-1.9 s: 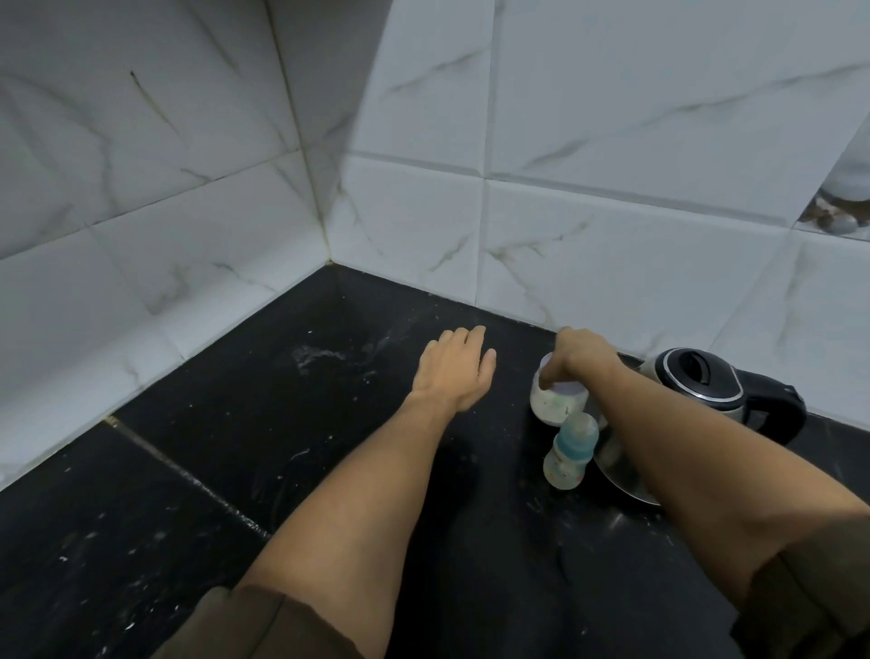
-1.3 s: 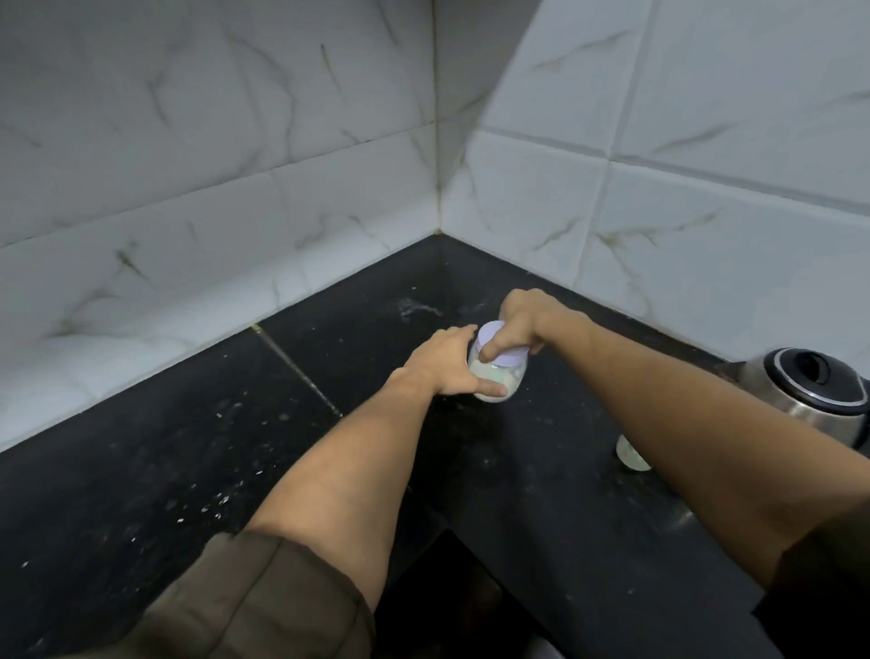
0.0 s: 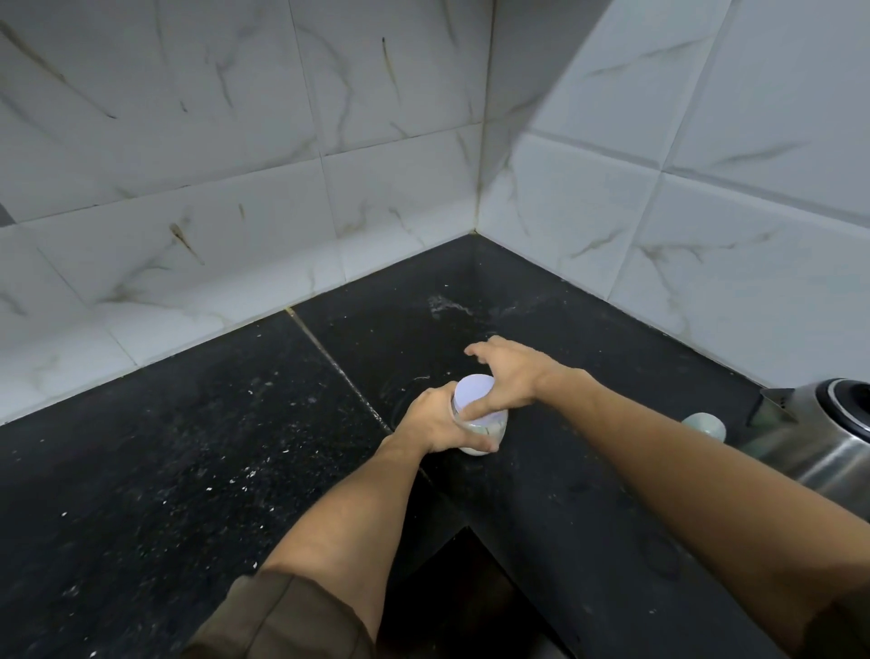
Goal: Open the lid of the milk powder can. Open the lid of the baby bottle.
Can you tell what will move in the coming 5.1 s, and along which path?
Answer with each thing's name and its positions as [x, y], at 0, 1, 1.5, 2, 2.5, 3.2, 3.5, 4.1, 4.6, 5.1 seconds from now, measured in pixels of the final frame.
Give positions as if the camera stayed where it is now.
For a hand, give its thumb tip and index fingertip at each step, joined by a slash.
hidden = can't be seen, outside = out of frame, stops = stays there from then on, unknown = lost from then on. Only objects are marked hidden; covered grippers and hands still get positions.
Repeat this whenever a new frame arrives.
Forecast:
lavender jar lid: [477, 395] [478, 395] [477, 396] [496, 326] [497, 363] [496, 382] stops
clear baby bottle: [667, 469] [667, 469] [667, 469] [667, 469] [667, 469] [667, 469] [667, 469] [668, 464] [597, 451] [581, 453]
clear dome bottle cap: [703, 428] [703, 428] [703, 428] [703, 428] [703, 428] [703, 428] [703, 428] [696, 430] [637, 408] [659, 411]
teal bottle ring with nipple: [689, 445] [689, 445] [689, 445] [689, 445] [689, 445] [689, 445] [689, 445] [683, 444] [620, 426] [603, 422]
left hand: [496, 447]/[476, 404] [496, 449]/[477, 407] [495, 449]/[477, 405] [477, 463]/[455, 387] [434, 366]/[397, 350] [445, 296]/[431, 291] [560, 309]/[557, 287] [652, 431]/[646, 384] [640, 447]/[622, 431] [617, 448]/[602, 421]
right hand: [467, 420]/[467, 351] [467, 420]/[468, 347] [482, 422]/[460, 366] [483, 344]/[500, 308] [494, 385]/[515, 365] [529, 380]/[539, 359] [627, 372]/[640, 356] [689, 448]/[687, 413] [615, 420]/[639, 418] [653, 430]/[651, 405]

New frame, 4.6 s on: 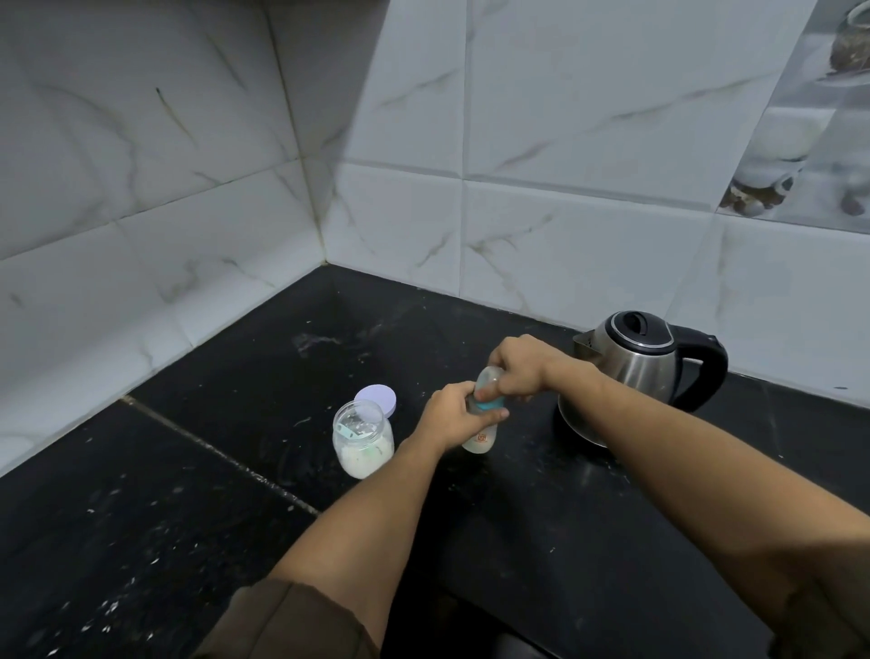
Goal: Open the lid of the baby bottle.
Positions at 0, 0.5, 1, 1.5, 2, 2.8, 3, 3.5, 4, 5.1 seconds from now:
clear dome bottle cap: [489, 383] [505, 380] [573, 454] [583, 488] stops
left hand: [505, 414]/[490, 406] [489, 422]/[473, 403] [511, 403]/[494, 388] [512, 415]/[496, 396] [513, 421]/[497, 398] [493, 448]/[481, 433] stops
right hand: [479, 399]/[497, 390] [508, 397]/[502, 376] [582, 476]/[578, 451] [584, 509]/[584, 469] [477, 398]/[503, 392] [465, 430]/[477, 411] [471, 431]/[473, 410] [476, 434]/[473, 402] [480, 434]/[464, 397] [478, 424]/[475, 396]

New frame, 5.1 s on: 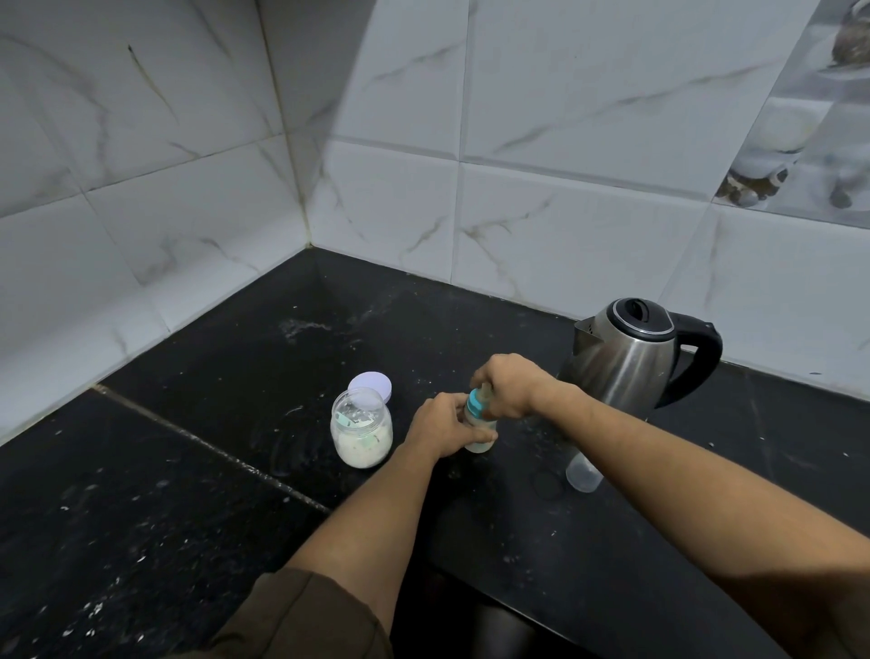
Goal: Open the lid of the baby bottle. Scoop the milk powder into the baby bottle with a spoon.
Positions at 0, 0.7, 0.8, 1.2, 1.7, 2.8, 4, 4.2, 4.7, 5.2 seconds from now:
glass jar of milk powder: [362, 431] [362, 431] [362, 431] [362, 431] [362, 431] [362, 431] [362, 431] [363, 434] [364, 435] [364, 403]
teal bottle ring with nipple: [478, 401] [478, 398] [477, 401] [477, 400] [476, 399] [544, 486] [548, 492] stops
small pale green scoop: [345, 420] [345, 420] [345, 420] [345, 420] [345, 420] [345, 420] [345, 420] [348, 418] [349, 423] [367, 398]
left hand: [491, 438]/[480, 419] [490, 437]/[481, 418] [491, 437]/[480, 417] [491, 438]/[480, 419] [490, 438]/[480, 422] [499, 440]/[481, 413] [330, 434]/[324, 389] [355, 457]/[335, 391] [378, 443]/[356, 413] [390, 420]/[370, 384]
right hand: [480, 411]/[476, 383] [472, 405]/[480, 389] [477, 406]/[473, 390] [478, 412]/[473, 393] [475, 410]/[469, 386] [543, 507]/[547, 476] [361, 406]/[364, 413] [357, 414]/[360, 413] [352, 410]/[360, 416] [373, 396]/[380, 395]

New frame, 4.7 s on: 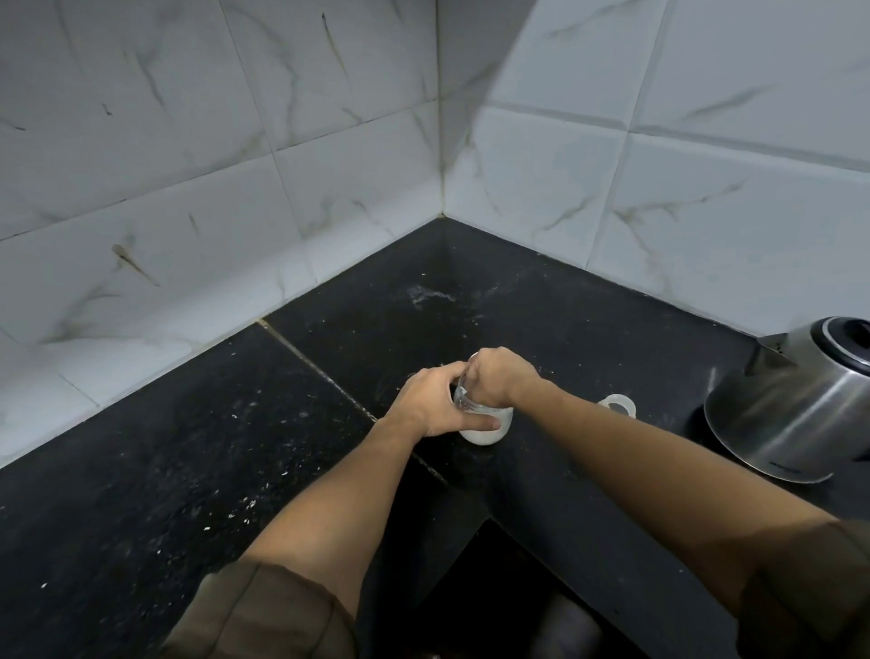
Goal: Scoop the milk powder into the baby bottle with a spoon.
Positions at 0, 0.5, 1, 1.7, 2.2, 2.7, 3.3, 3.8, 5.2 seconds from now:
glass jar of milk powder: [484, 413] [489, 382] [514, 362] [515, 356] [515, 354] [518, 349] [516, 347] [498, 383] [487, 402]
small pale green scoop: [469, 398] [492, 377] [520, 359] [517, 356] [517, 353] [521, 347] [522, 341] [536, 337] [647, 334]
left hand: [499, 425]/[478, 389] [515, 405]/[498, 364] [537, 383]/[511, 332] [534, 374]/[506, 326] [534, 372]/[506, 323] [535, 367]/[507, 321] [538, 362]/[507, 334] [523, 393]/[490, 353] [659, 423]/[580, 321]
right hand: [474, 386]/[480, 393] [499, 376]/[504, 377] [535, 358]/[551, 371] [525, 351]/[531, 362] [524, 349]/[523, 354] [534, 342]/[547, 356] [545, 331]/[547, 340] [565, 325]/[558, 336] [681, 330]/[672, 341]

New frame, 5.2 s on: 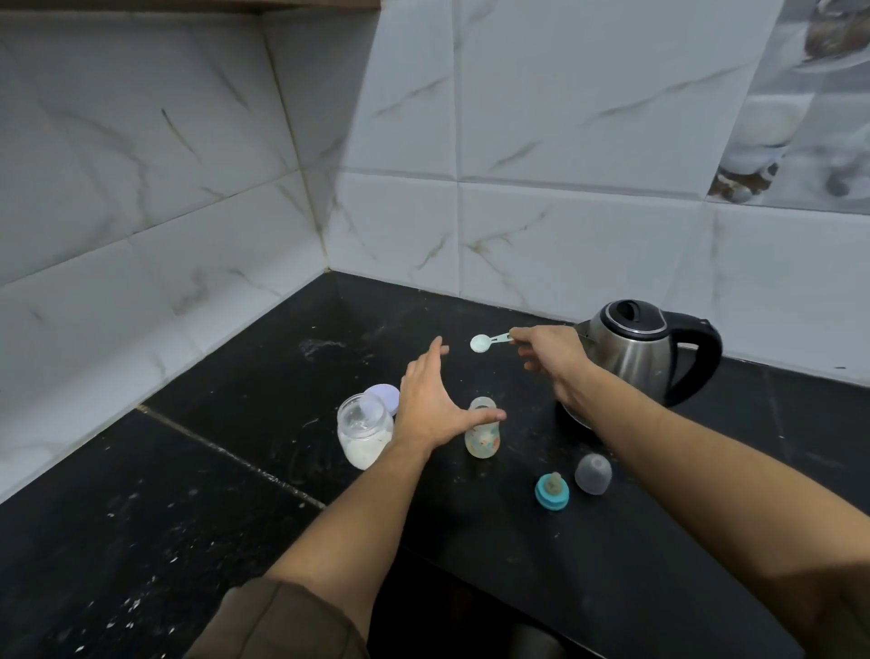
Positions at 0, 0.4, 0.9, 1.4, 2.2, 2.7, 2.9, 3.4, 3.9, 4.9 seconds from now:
clear baby bottle: [481, 428] [483, 427] [491, 392] [485, 370] [484, 370] [472, 414] [470, 422] stops
small pale green scoop: [487, 341] [502, 367] [504, 357] [495, 338] [502, 331] [501, 346] [493, 354] [484, 332] [376, 387] [368, 412]
left hand: [505, 411]/[436, 341] [507, 448]/[481, 411] [508, 397]/[489, 374] [502, 374]/[483, 349] [502, 378]/[484, 353] [491, 431]/[475, 402] [491, 440]/[472, 410] [438, 330]/[416, 320] [313, 313]/[319, 325] [331, 306]/[338, 315]
right hand: [511, 333]/[508, 343] [527, 358]/[523, 367] [525, 343]/[523, 352] [514, 343]/[512, 340] [526, 327]/[521, 332] [528, 339]/[523, 347] [522, 346]/[516, 355] [512, 323]/[507, 334] [380, 364]/[389, 379] [373, 380]/[380, 386]

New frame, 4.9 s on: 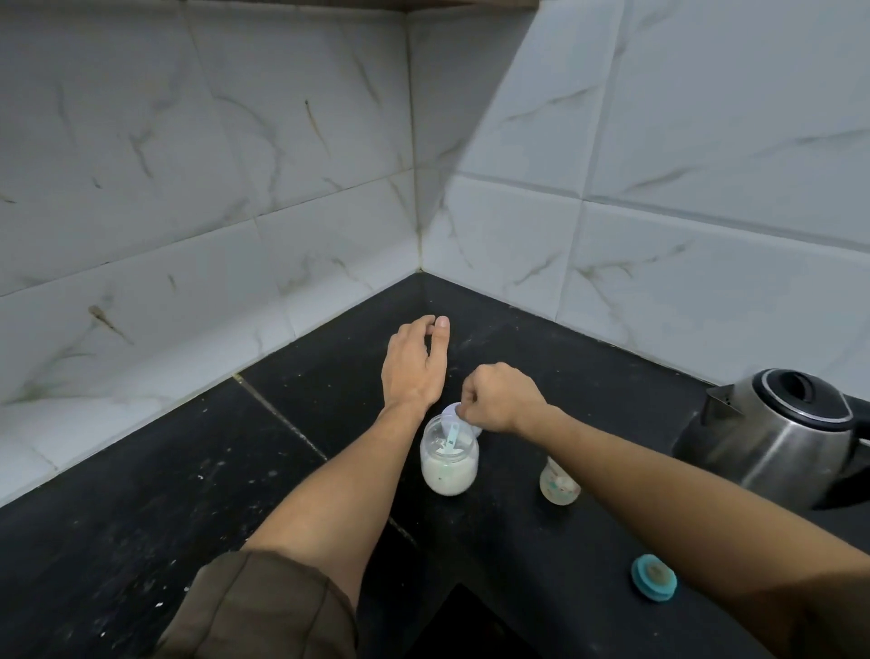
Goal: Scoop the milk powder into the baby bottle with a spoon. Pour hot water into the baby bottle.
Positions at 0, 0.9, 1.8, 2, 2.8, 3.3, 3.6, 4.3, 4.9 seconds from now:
clear baby bottle: [560, 480] [560, 480] [560, 480] [560, 480] [586, 422] [616, 388] stops
steel electric kettle: [771, 446] [771, 446] [784, 469] [773, 464] [737, 410] [752, 400] [760, 399] [761, 394] [763, 390]
left hand: [440, 319]/[442, 328] [728, 393]/[711, 412] [661, 371]/[629, 376] [648, 423]/[587, 394] [606, 437]/[588, 408] [637, 401]/[625, 377] stops
right hand: [468, 404]/[475, 412] [842, 383]/[869, 392] outside outside [840, 330]/[864, 379] [816, 297]/[843, 344] [811, 290]/[841, 338] [788, 282]/[824, 329] [786, 278]/[821, 324]

